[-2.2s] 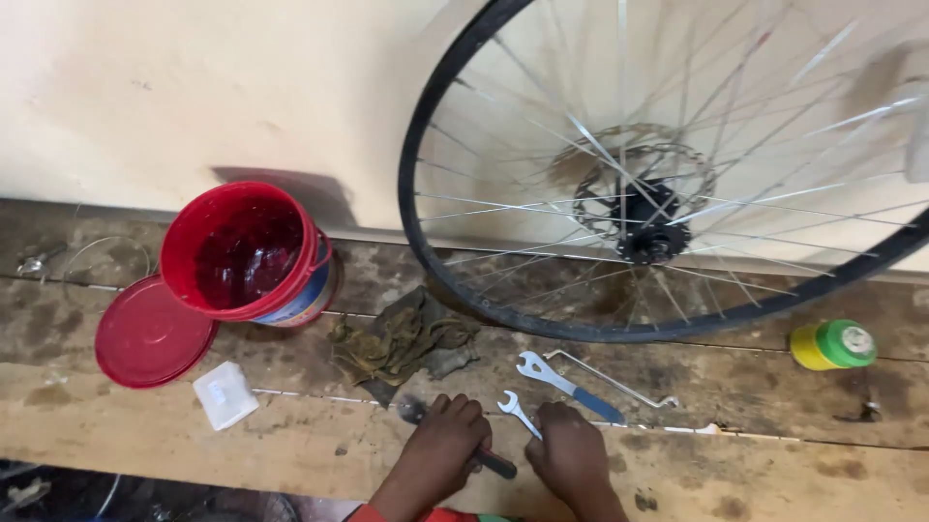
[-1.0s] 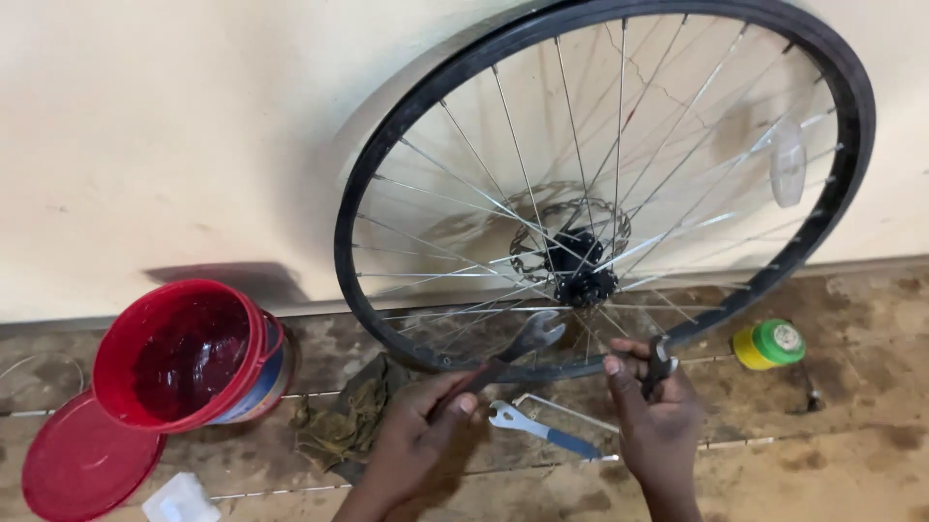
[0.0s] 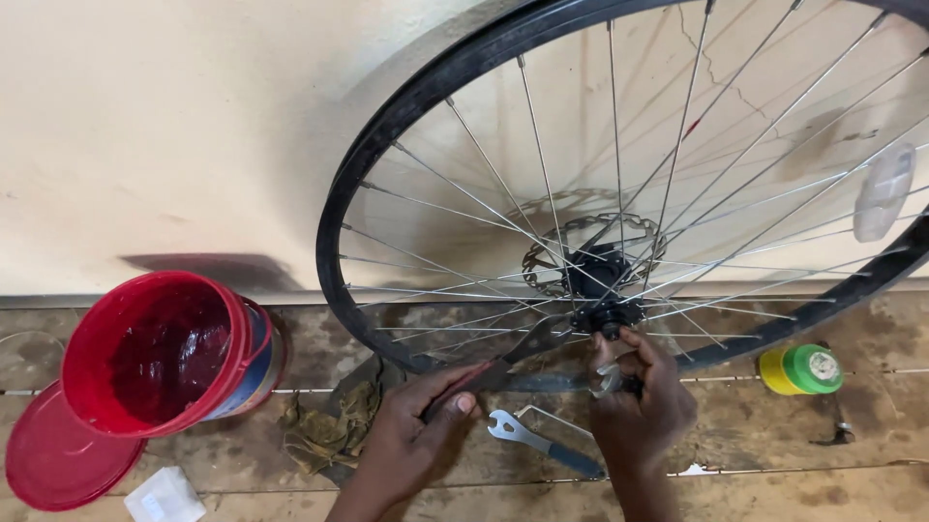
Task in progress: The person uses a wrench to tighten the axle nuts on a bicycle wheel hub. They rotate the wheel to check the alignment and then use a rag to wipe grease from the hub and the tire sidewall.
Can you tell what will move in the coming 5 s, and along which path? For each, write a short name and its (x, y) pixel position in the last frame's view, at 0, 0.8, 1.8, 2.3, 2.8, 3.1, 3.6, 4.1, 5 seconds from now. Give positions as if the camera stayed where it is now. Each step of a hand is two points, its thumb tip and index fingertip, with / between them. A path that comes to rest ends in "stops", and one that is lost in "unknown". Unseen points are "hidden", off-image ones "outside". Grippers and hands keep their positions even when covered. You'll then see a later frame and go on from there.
dark-handled flat cone wrench: (496, 365) (526, 365) (548, 326) (548, 326) (547, 325) (543, 325) (542, 321) (540, 321) (550, 316)
silver open-end wrench: (615, 381) (652, 426) (628, 423) (669, 327) (652, 325) (649, 325) (646, 334) (659, 328) (637, 328)
left hand: (469, 402)/(485, 370) (496, 393)/(514, 362) (502, 336)/(511, 312) (510, 334)/(523, 310) (506, 331)/(518, 307) (503, 331)/(515, 307) (501, 328)/(514, 306) (506, 328)/(518, 304) (516, 322)/(529, 308)
right hand: (601, 339)/(632, 333) (628, 401)/(651, 392) (618, 429)/(609, 412) (708, 345)/(681, 319) (671, 330)/(664, 312) (660, 328)/(658, 319) (643, 348)/(639, 335) (679, 330)/(670, 313) (650, 327)/(658, 318)

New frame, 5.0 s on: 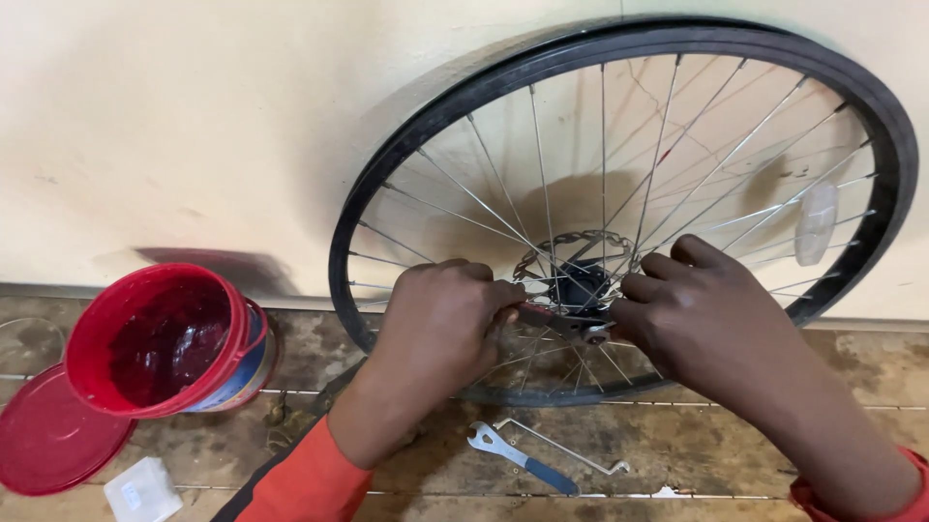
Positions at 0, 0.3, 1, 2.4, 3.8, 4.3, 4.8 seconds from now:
dark-handled flat cone wrench: (533, 313) (528, 313) (538, 313) hidden (573, 303) (563, 303) (556, 292)
silver open-end wrench: (613, 332) (620, 328) (615, 345) (639, 322) (628, 327) (627, 336) (621, 342)
left hand: (502, 316)/(515, 306) (503, 314)/(515, 301) (497, 312)/(512, 296) (584, 261)/(563, 273) (539, 292)/(538, 273) (561, 309)/(540, 263) (568, 296)/(526, 274)
right hand: (624, 331)/(632, 324) (623, 335)/(654, 327) (605, 350)/(627, 357) (655, 324)/(673, 314) (628, 337)/(662, 337) (608, 344)/(658, 338) (603, 346)/(657, 347)

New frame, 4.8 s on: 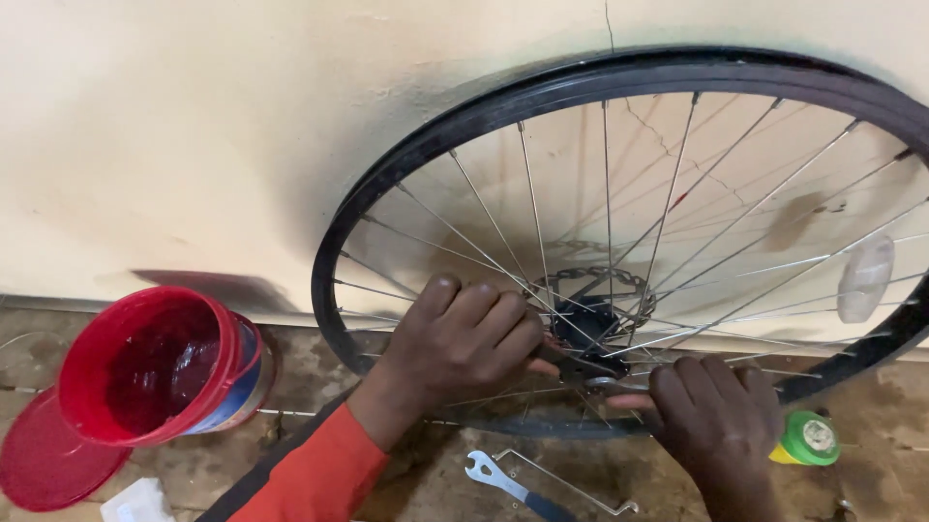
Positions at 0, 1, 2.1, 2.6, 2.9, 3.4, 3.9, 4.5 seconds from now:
dark-handled flat cone wrench: (552, 352) (565, 323) (612, 490) outside outside outside stops
silver open-end wrench: (630, 386) (635, 394) (712, 426) (580, 495) (576, 508) outside stops
left hand: (568, 348)/(521, 322) (570, 352)/(517, 326) (574, 373)/(553, 329) (534, 429)/(503, 382) outside/(496, 516) (504, 488)/(503, 453) (529, 441)/(521, 394) (485, 458)/(481, 417)
right hand: (610, 386)/(670, 391) (610, 386)/(673, 417) (668, 430)/(717, 422) (575, 510)/(589, 496) (589, 521)/(578, 500) (582, 474)/(635, 395) (568, 454)/(614, 379) outside/(554, 434)

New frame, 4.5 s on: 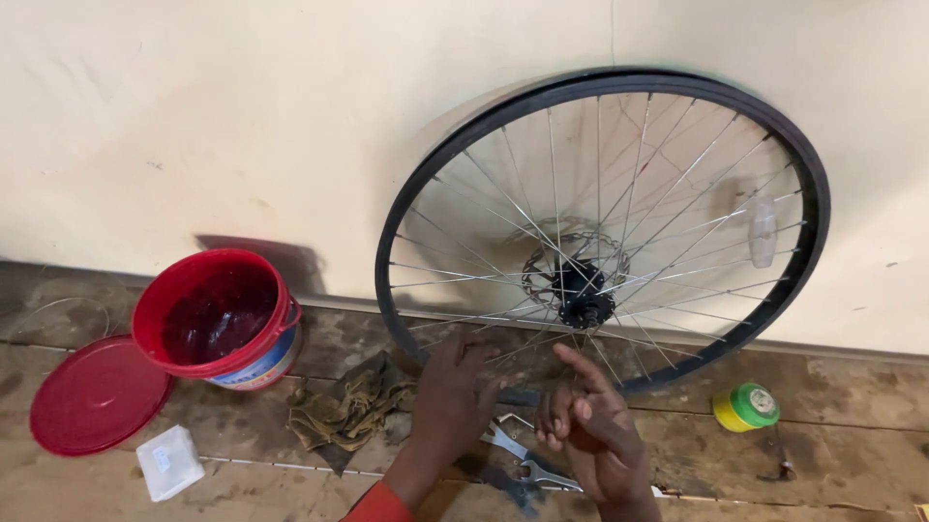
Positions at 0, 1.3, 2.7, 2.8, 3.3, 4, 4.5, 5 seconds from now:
black bicycle wheel: (598, 249) (598, 249) (605, 295) (601, 297) (599, 304) (603, 314) (568, 302) (572, 307)
left hand: (496, 385)/(496, 351) (313, 404)/(292, 359) (493, 360)/(459, 325) (491, 359)/(459, 322) (492, 367)/(463, 329) (482, 351)/(445, 308) (573, 443)/(564, 417) (543, 384)/(547, 372)
right hand: (575, 404)/(556, 348) (307, 389)/(312, 384) (618, 388)/(639, 382) (620, 382)/(628, 380) (627, 384)/(605, 400) (621, 383)/(614, 391) (608, 378)/(588, 380) (603, 388)/(588, 399)

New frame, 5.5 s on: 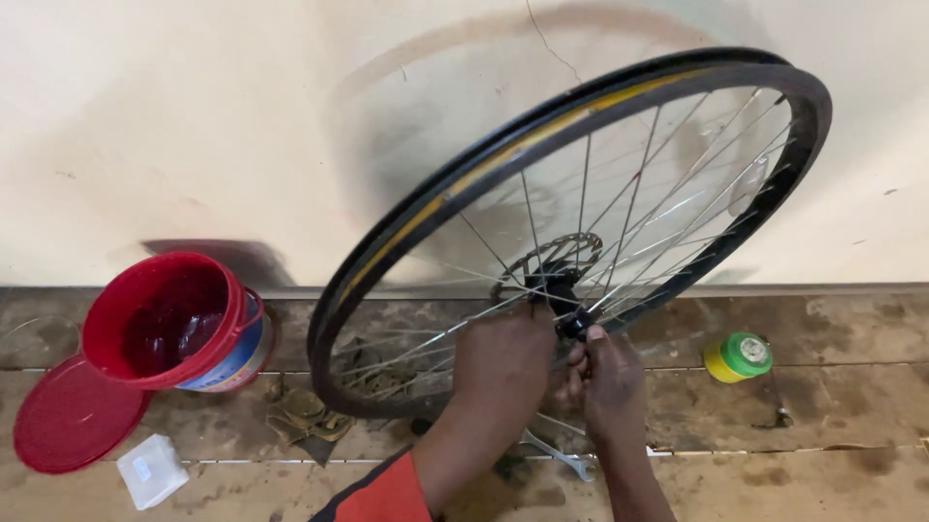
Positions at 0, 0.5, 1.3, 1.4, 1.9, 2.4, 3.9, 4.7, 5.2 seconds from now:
black bicycle wheel: (566, 249) (557, 202) (567, 205) (570, 203) (572, 209) (576, 218) (574, 216) (570, 214) (567, 211)
silver open-end wrench: (559, 454) (548, 454) (575, 393) (581, 395) (573, 367) (561, 359) (508, 364) (509, 367) (525, 396)
left hand: (532, 338)/(530, 331) (513, 300)/(500, 293) (517, 291)/(505, 286) (517, 290)/(507, 288) (511, 289)/(507, 288) (513, 290)/(505, 289) (517, 291)/(509, 293) (514, 299)/(504, 292) (508, 290)/(518, 272)
right hand: (602, 332)/(582, 355) (570, 470)/(564, 450) (577, 394)/(559, 390) (583, 385)/(565, 390) (579, 352)/(566, 347) (574, 355)/(559, 353) (563, 295)/(576, 316) (556, 300)/(575, 319) (552, 325)/(579, 299)

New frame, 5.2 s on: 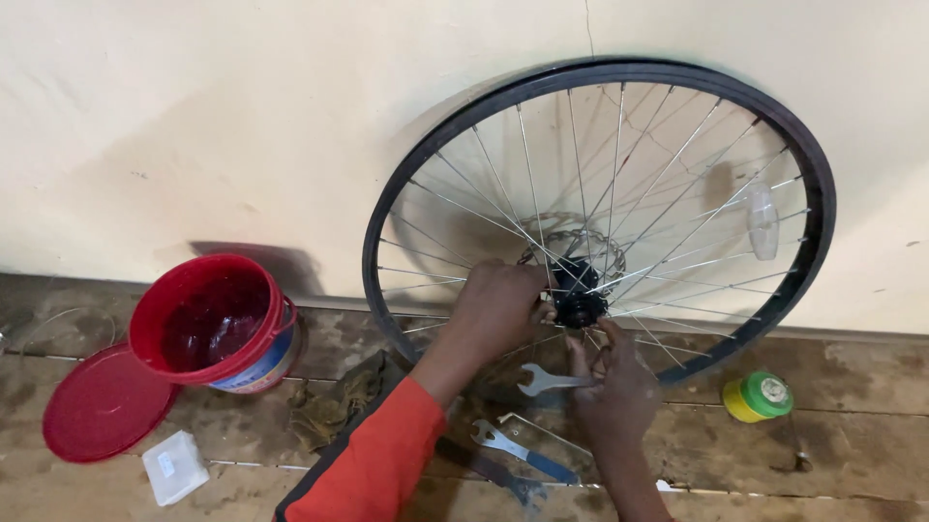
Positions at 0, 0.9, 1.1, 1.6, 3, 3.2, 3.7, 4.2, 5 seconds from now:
silver open-end wrench: (566, 381) (710, 515) outside outside outside outside outside hidden hidden
quick-release skewer with black lever: (798, 445) (798, 445) (798, 445) (795, 428) (764, 441) (785, 461) (713, 489) (595, 458) (549, 435)
left hand: (539, 306)/(549, 290) (619, 500)/(614, 494) (632, 500)/(635, 487) (654, 521)/(665, 515) (837, 519)/(836, 485) (853, 516)/(844, 489) (820, 506)/(825, 515) (627, 426)/(635, 431) (544, 409)/(539, 422)
right hand: (577, 344)/(605, 320) (629, 520)/(636, 485) outside/(652, 492) (820, 493)/(824, 504) (823, 484)/(827, 486) (847, 499)/(850, 507) outside (622, 465)/(599, 453) (564, 457)/(564, 457)

